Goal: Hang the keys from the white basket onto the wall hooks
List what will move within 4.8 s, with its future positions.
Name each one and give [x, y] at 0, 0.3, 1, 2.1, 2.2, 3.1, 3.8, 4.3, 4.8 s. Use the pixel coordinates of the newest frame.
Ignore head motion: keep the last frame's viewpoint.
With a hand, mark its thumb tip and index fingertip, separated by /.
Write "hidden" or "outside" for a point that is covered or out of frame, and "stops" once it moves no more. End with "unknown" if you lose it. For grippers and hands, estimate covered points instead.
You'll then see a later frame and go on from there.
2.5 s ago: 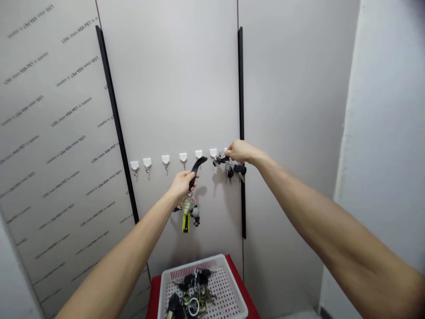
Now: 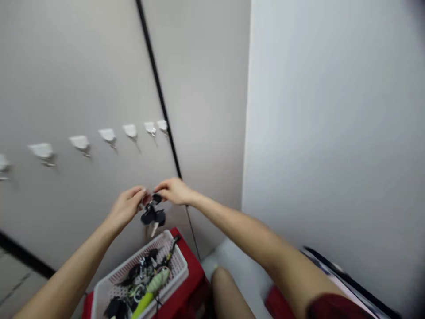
black keys on a silver carabiner: [159, 209] [159, 253] hidden hidden hidden hidden [142, 241] [173, 154] [172, 158]
black keys on a silver clip: [147, 213] [153, 257] hidden hidden hidden hidden hidden hidden hidden
left hand: [149, 191]/[150, 197] [156, 243]/[157, 244] [96, 206]/[110, 238] [113, 303]/[118, 301] [114, 303]/[119, 302] [105, 297]/[109, 299] [130, 234]/[137, 229] [163, 143]/[168, 147] unknown
right hand: [160, 193]/[153, 194] [160, 240]/[154, 239] [130, 182]/[136, 208] [169, 251]/[168, 240] [169, 251]/[169, 241] [144, 261]/[140, 262] [132, 227]/[135, 231] [162, 139]/[166, 136] [168, 144]/[167, 144]

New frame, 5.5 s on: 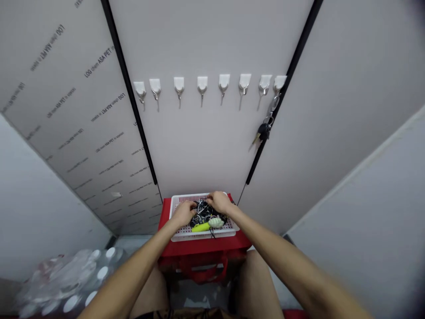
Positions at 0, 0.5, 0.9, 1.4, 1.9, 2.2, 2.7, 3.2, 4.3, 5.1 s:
black keys on a silver clip: hidden [204, 192] [215, 185] [220, 173] [260, 117] [251, 129] [255, 121] stops
black oval-headed keys on a ring: hidden hidden hidden hidden hidden hidden [194, 205] [195, 201] [232, 134] [238, 113]
left hand: [195, 212]/[198, 208] [197, 197]/[197, 193] [209, 191]/[208, 186] [233, 149]/[234, 148] [264, 121]/[271, 107] [244, 142]/[246, 132] [187, 211]/[193, 205] [193, 206]/[196, 199] [228, 123]/[232, 121] [198, 184]/[201, 179]
right hand: [207, 201]/[207, 202] [206, 185]/[207, 189] [218, 173]/[218, 178] [234, 160]/[230, 162] [272, 90]/[269, 95] [262, 111]/[256, 112] [203, 203]/[198, 203] [196, 197]/[195, 199] [238, 119]/[237, 125] [229, 164]/[224, 159]

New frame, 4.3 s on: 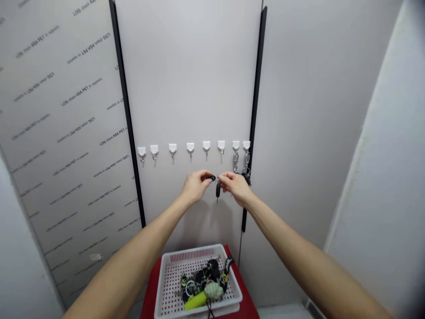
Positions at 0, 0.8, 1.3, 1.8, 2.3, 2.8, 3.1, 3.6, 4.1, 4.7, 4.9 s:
black oval-headed keys on a ring: [217, 186] [221, 167] stops
bunch of wide black-headed keys: hidden hidden hidden [199, 239] [206, 172] [208, 165] stops
green charm keychain with black strap: [209, 293] [209, 293] [209, 293] [209, 293] [209, 293] [209, 293] [212, 289] [199, 277] [191, 276] [200, 278] [191, 275]
left hand: [211, 181]/[214, 178] [189, 239]/[193, 232] [181, 286]/[186, 276] [195, 246]/[199, 236] [201, 177]/[203, 173] [196, 197]/[195, 188] [204, 295]/[206, 278] [190, 279]/[194, 277] [181, 275]/[184, 270] [194, 273]/[202, 262] [192, 245]/[198, 251]
right hand: [218, 178]/[218, 181] [217, 214]/[213, 208] [207, 265]/[206, 271] [200, 231]/[201, 235] [208, 164]/[207, 167] [213, 171]/[211, 167] [222, 277]/[212, 272] [221, 267]/[221, 270] [208, 270]/[209, 270] [199, 260]/[196, 260] [193, 248]/[191, 237]

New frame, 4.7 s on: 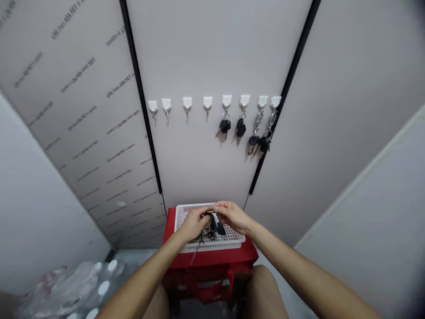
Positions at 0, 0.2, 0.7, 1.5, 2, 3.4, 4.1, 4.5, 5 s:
green charm keychain with black strap: [211, 224] [204, 221] [205, 177] [208, 163] [210, 163] [202, 161] stops
small black keys on linked rings: hidden hidden hidden hidden hidden hidden [208, 216] [201, 197] [193, 172]
left hand: [208, 219]/[215, 212] [207, 198]/[212, 203] [209, 154]/[209, 157] [214, 137]/[211, 139] [215, 138]/[211, 138] [197, 174]/[198, 166] [205, 222]/[208, 217] [199, 199]/[198, 200] [193, 168]/[195, 168]
right hand: [213, 210]/[210, 210] [209, 200]/[207, 191] [202, 139]/[206, 135] [203, 116]/[203, 124] [202, 108]/[202, 121] [207, 154]/[203, 144] [209, 211]/[211, 214] [210, 188]/[212, 191] [194, 160]/[195, 162]

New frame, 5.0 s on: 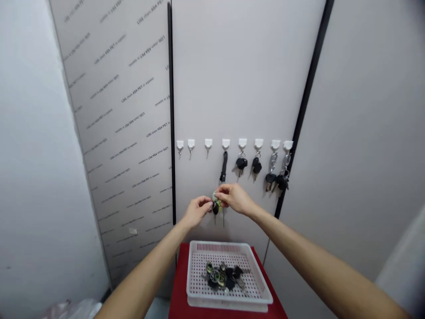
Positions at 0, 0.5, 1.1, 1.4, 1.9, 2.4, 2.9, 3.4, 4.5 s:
small black keys on linked rings: [215, 207] [207, 158] [208, 165] stops
ring of black-headed keys: [232, 277] [232, 277] [233, 275] [230, 278] [216, 230] [194, 158] [191, 161] stops
bunch of brass and silver keys: [215, 276] [215, 276] [215, 276] [215, 276] [215, 276] [215, 276] [215, 276] [216, 275] [208, 248]
right hand: [215, 194]/[216, 197] [209, 151]/[207, 148] [240, 277]/[233, 270] [235, 274]/[232, 275] [218, 222]/[219, 224] [197, 151]/[193, 150] [198, 174]/[192, 170] [225, 275]/[223, 276] [210, 237]/[208, 241]

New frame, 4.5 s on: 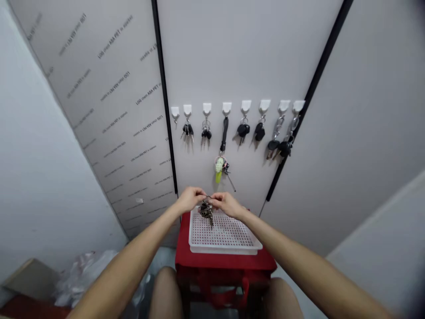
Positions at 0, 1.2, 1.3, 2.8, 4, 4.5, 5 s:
bunch of wide black-headed keys: [243, 130] [243, 130] [243, 130] [243, 130] [243, 130] [246, 126] [229, 185]
green charm keychain with black strap: [220, 165] [220, 165] [220, 165] [220, 165] [220, 165] [223, 164] [221, 191]
bunch of brass and silver keys: [207, 210] [174, 130] [174, 130] [175, 131] [222, 225] stops
left hand: [205, 198]/[207, 200] [184, 142]/[180, 136] [196, 148]/[189, 138] [179, 134]/[182, 136] [212, 215]/[214, 219] [229, 134]/[230, 138] [229, 156]/[228, 164]
right hand: [209, 202]/[208, 205] [211, 153]/[209, 144] [219, 153]/[218, 142] [212, 120]/[209, 122] [234, 205]/[230, 207] [248, 124]/[250, 122] [234, 187]/[230, 184]

